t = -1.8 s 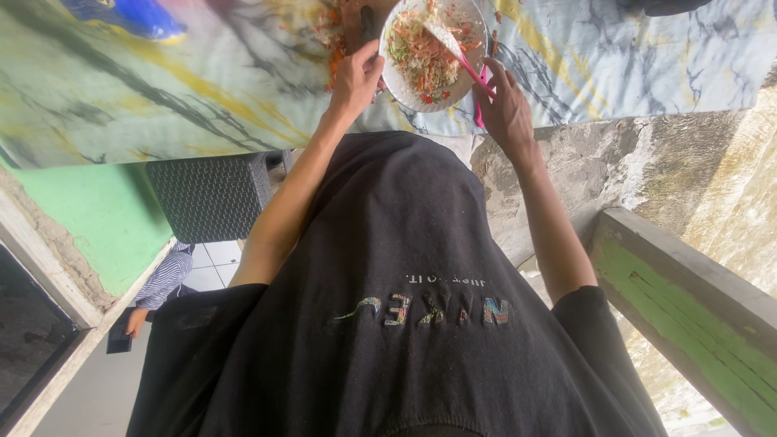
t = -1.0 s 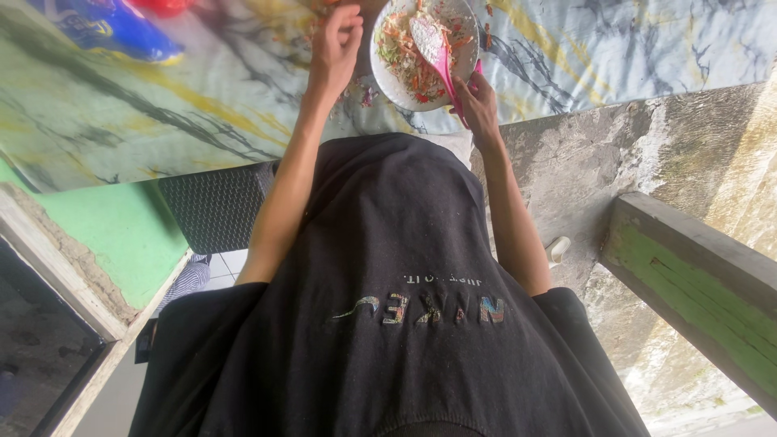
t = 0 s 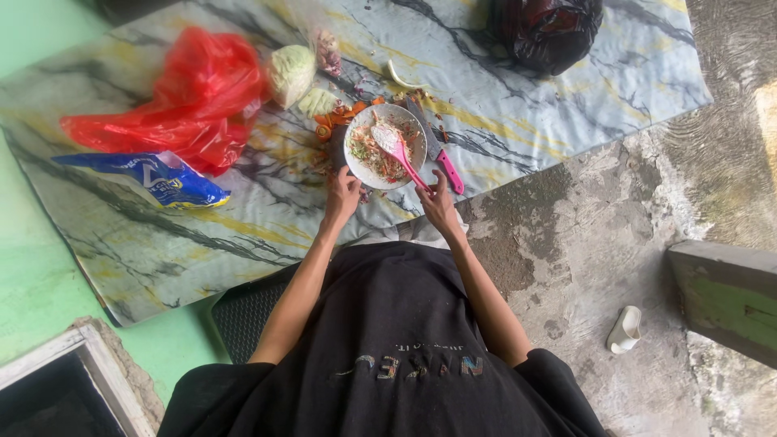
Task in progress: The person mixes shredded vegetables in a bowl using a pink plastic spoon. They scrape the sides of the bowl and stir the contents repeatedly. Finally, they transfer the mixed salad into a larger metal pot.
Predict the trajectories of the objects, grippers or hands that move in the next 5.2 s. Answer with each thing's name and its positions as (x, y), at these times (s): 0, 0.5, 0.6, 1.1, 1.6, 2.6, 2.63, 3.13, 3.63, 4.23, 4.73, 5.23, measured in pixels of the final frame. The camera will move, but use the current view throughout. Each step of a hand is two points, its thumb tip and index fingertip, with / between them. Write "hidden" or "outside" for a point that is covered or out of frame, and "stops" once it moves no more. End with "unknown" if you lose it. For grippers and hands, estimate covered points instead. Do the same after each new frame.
pink plastic spoon: (396, 148) (397, 151) (399, 153) (401, 155) (393, 139) (387, 150) (387, 152) (399, 176) (395, 164) (399, 171) (405, 152) (398, 156)
left hand: (359, 182)/(352, 168) (360, 180)/(352, 165) (361, 182)/(354, 167) (366, 187)/(362, 180) (361, 187)/(356, 178) (364, 188)/(361, 180) (364, 188)/(361, 179) (364, 190)/(363, 180) (364, 190)/(360, 181) (365, 188)/(369, 188) stops
right hand: (419, 188)/(434, 172) (412, 189)/(429, 170) (411, 187)/(424, 169) (417, 179)/(425, 170) (416, 155)/(404, 144) (407, 151)/(401, 148) (407, 153)/(402, 150) (422, 175)/(415, 174) (418, 165)/(414, 162) (414, 171)/(414, 168) (423, 148)/(424, 151) (427, 126)/(430, 126)

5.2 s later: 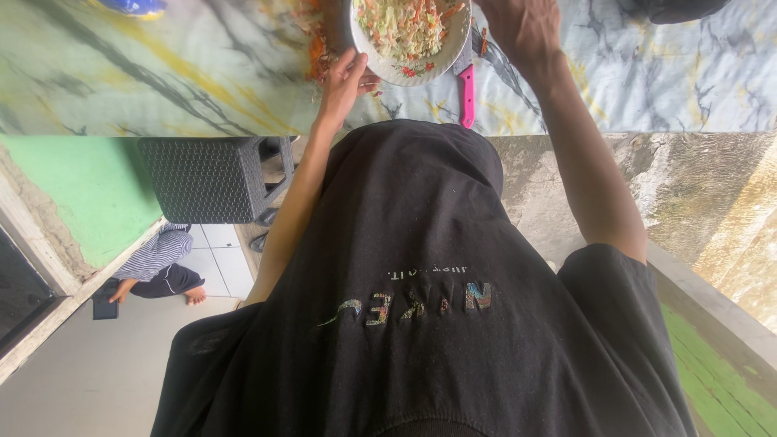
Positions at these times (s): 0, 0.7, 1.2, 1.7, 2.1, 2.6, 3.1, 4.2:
pink plastic spoon: (431, 33) (416, 37) (412, 27) (442, 36) (426, 29) (392, 1) outside (425, 12)
left hand: (364, 58)/(371, 56) (363, 59)/(368, 51) (366, 59)/(365, 42) (366, 58)/(369, 50) (365, 58)/(370, 52) (364, 62)/(358, 46) stops
right hand: outside (445, 57)/(432, 51) (452, 51)/(437, 33) (464, 58)/(463, 52) (450, 42)/(445, 38) (424, 13)/outside (466, 11)/outside (452, 34)/(434, 19)

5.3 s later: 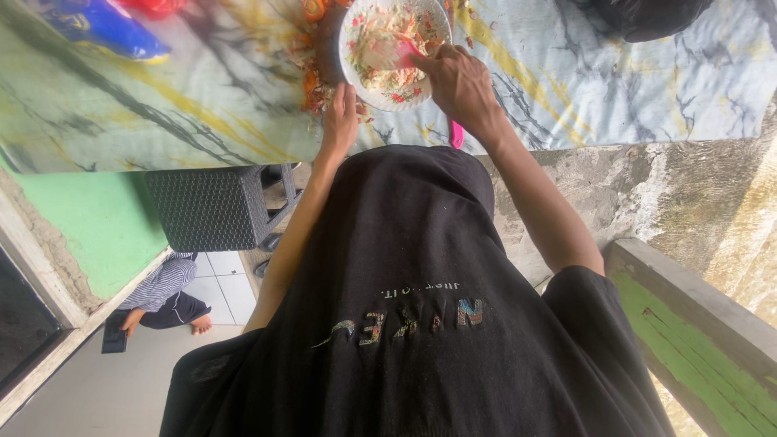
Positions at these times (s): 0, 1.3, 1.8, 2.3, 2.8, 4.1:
pink plastic spoon: (399, 51) (435, 61) (424, 79) (419, 86) (434, 80) (412, 64)
right hand: (433, 60)/(406, 57) (469, 77)/(446, 72) (452, 84)/(437, 84) (445, 90)/(430, 92) (455, 82)/(444, 83) (438, 90)/(430, 71)

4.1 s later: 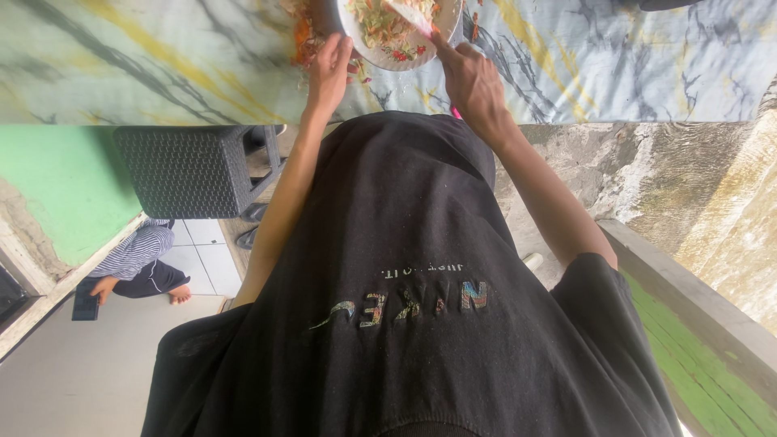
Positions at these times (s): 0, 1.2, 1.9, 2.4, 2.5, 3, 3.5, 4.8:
white floral bowl of shredded vegetables: (399, 15) outside outside outside outside outside outside outside
pink plastic spoon: (416, 21) (411, 6) (432, 1) outside outside (427, 42) (425, 28) (429, 8)
left hand: (348, 41)/(349, 36) (351, 35)/(354, 37) (345, 34)/(348, 32) (346, 31)/(349, 30) (346, 31)/(349, 29) (349, 34)/(353, 34) (349, 35)/(351, 34) (356, 19)/(356, 25)
right hand: (444, 53)/(435, 30) (437, 31)/(426, 21) (452, 25)/(447, 17) outside (434, 4)/outside (447, 56)/(441, 52) (442, 47)/(440, 41) (441, 48)/(441, 23)

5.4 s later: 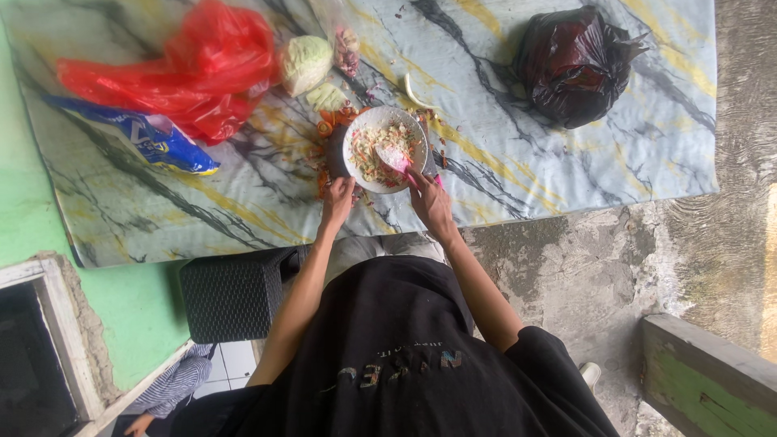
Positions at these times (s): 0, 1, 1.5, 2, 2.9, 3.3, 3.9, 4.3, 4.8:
white floral bowl of shredded vegetables: (385, 149) (377, 168) hidden hidden (379, 162) stops
pink plastic spoon: (397, 161) (398, 162) hidden hidden (421, 162) (424, 162) (424, 162) (417, 157) (408, 150)

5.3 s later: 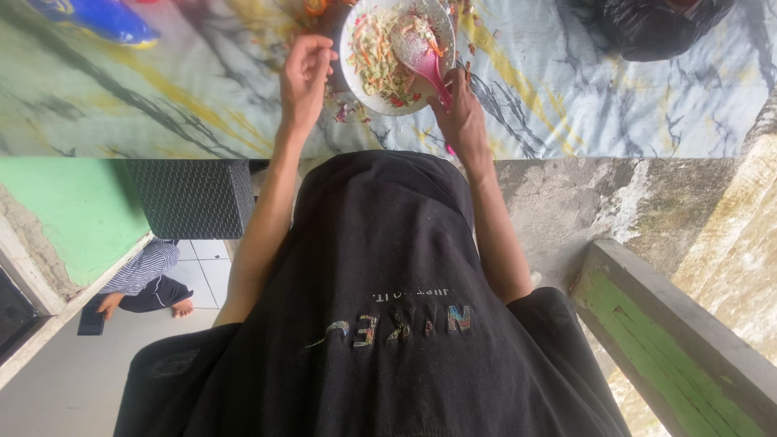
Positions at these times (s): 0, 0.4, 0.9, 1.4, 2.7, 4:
pink plastic spoon: (424, 59) (422, 56) (384, 58) (374, 59) (378, 71) (379, 74)
knife with pink handle: (449, 146) (449, 146) (449, 146) (457, 110) (448, 123) (464, 114)
left hand: (328, 52)/(330, 47) (378, 79)/(382, 71) (385, 90)/(392, 87) (367, 87)/(374, 84) (362, 87)/(360, 95) (358, 94)/(362, 99)
right hand: (432, 92)/(444, 78) (427, 89)/(424, 88) (422, 91)/(417, 88) (449, 113)/(459, 106) (454, 110)/(457, 113) (466, 105)/(465, 113)

